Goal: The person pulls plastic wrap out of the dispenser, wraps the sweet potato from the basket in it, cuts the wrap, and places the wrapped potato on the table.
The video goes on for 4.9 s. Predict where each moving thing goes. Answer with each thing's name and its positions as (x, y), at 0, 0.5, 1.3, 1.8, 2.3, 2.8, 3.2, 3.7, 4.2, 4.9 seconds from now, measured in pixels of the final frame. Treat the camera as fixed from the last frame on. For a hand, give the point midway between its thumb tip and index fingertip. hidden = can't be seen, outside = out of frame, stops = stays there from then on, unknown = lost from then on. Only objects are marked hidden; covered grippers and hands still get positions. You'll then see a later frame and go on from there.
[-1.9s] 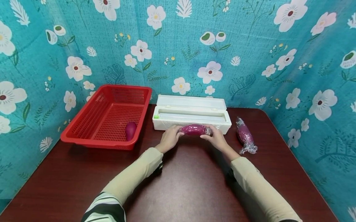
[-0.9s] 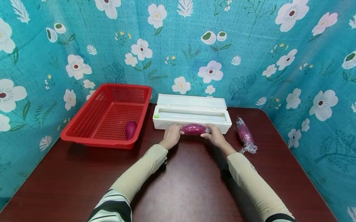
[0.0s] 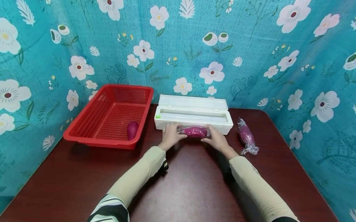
left hand: (187, 131) (172, 126) (169, 121) (168, 121) (164, 120) (161, 116) stops
right hand: (205, 134) (207, 135) (205, 133) (191, 126) (184, 126) (182, 124) (172, 117) (164, 115) (160, 116) (161, 116)

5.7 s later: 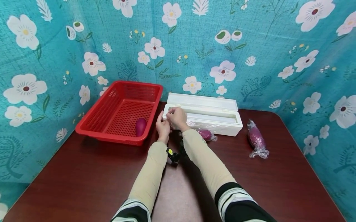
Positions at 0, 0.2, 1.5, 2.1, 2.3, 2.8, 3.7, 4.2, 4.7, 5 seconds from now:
right hand: (171, 115) (172, 115) (179, 116) (182, 116) (182, 116) (184, 116) (221, 120) (228, 122) (237, 121) (240, 121)

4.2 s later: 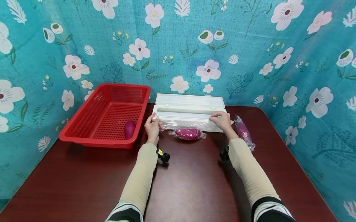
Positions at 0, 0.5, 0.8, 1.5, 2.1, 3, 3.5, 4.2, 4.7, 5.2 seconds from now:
left hand: (160, 115) (160, 115) (159, 115) (162, 115) (157, 116) (170, 124) (175, 132) (177, 137) stops
right hand: (215, 119) (223, 118) (226, 118) (224, 115) (224, 116) (202, 132) (197, 133) (195, 137) stops

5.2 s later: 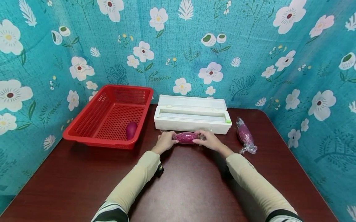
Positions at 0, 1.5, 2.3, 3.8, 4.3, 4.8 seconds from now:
purple sweet potato in plastic wrap: (186, 138) (187, 138) (191, 137) (241, 125) (239, 129) (237, 130)
right hand: (197, 138) (198, 137) (203, 140) (249, 132) (248, 132) (244, 133)

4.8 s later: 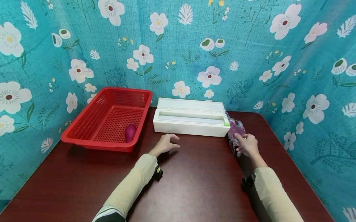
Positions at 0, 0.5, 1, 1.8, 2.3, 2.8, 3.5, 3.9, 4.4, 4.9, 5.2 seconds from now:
left hand: (182, 143) (183, 144) (184, 143) (177, 127) (168, 119) (168, 119) (166, 115) (167, 114) (167, 113) stops
right hand: (242, 135) (240, 136) (237, 139) (233, 125) (222, 123) (224, 123) (225, 120) stops

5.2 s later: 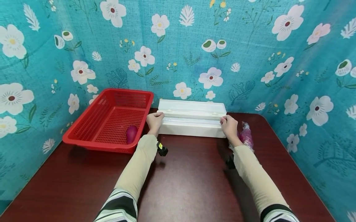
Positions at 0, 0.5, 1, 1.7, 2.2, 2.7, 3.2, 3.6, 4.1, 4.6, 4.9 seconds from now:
clear plastic wrap sheet: (192, 120) (193, 120) (193, 117) (194, 113) (194, 111) (194, 109) (195, 107) (196, 105) (197, 103) (197, 105) (198, 111)
left hand: (166, 113) (166, 112) (166, 108) (166, 99) (165, 96) (165, 92) (165, 88) (166, 83) (166, 79) (165, 83) (164, 93)
right hand: (225, 119) (226, 119) (226, 114) (229, 106) (231, 101) (233, 97) (236, 93) (238, 90) (242, 87) (247, 91) (250, 102)

